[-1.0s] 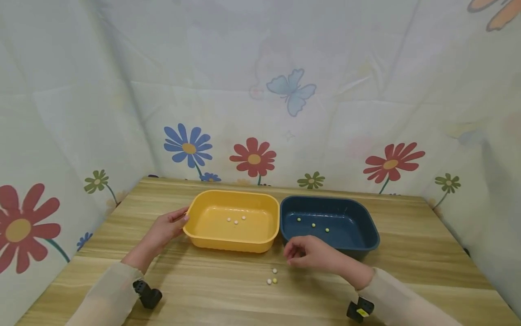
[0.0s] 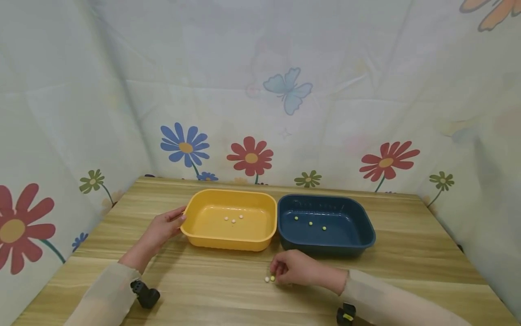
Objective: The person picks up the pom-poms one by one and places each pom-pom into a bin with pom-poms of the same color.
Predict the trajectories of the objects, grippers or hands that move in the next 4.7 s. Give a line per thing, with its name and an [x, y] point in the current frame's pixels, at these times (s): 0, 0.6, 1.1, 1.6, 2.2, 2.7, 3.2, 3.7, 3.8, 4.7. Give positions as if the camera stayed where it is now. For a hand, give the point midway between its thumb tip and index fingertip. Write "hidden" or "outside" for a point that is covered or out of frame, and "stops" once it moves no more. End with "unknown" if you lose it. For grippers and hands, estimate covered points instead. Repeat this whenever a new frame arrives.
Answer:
yellow pom-pom: [273, 278] [273, 279] [273, 277] [283, 261] [299, 230] [319, 211] [327, 214] [332, 221] [333, 222] [337, 231]
right hand: [271, 276] [270, 276] [271, 275] [281, 260] [295, 230] [313, 212] [320, 214] [325, 220] [326, 221] [330, 229]

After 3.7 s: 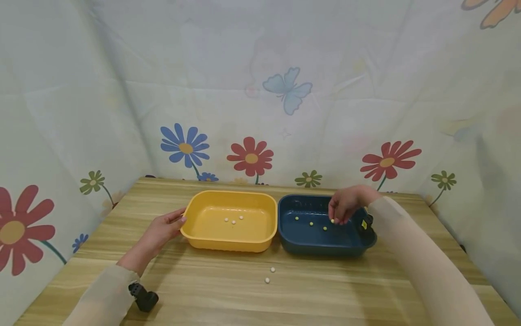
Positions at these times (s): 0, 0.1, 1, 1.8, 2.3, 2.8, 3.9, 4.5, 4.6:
yellow pom-pom: [333, 221] [334, 222] [337, 231] stops
right hand: [326, 220] [326, 221] [331, 230] [332, 231] [328, 215] [314, 209] [282, 258] [272, 265] [272, 265]

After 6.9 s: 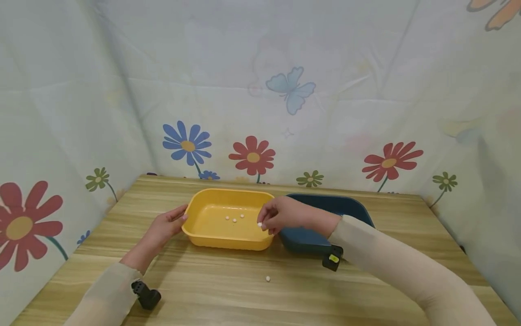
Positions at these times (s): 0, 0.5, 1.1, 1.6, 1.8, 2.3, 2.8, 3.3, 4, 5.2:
white pom-pom: [260, 225] [250, 207] [239, 205] [230, 210] [230, 215] [230, 223] [230, 228] stops
right hand: [256, 225] [245, 209] [236, 205] [226, 210] [227, 214] [225, 223] [226, 227] [226, 223] [236, 200] [266, 257]

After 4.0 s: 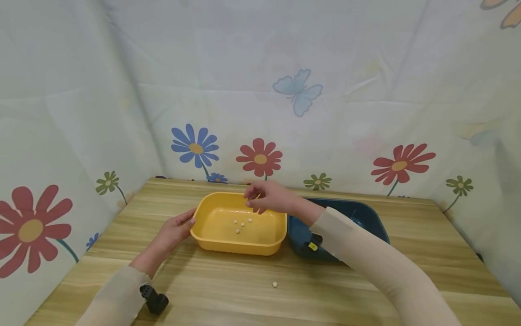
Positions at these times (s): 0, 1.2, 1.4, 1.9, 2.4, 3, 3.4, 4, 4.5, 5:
white pom-pom: [275, 284] [275, 284] [275, 284] [275, 284] [274, 282] [275, 284] [269, 275] [259, 240] [254, 218] [251, 215]
right hand: [241, 202] [269, 259] [272, 268] [273, 277] [271, 280] [272, 281] [266, 273] [255, 240] [250, 218] [248, 215]

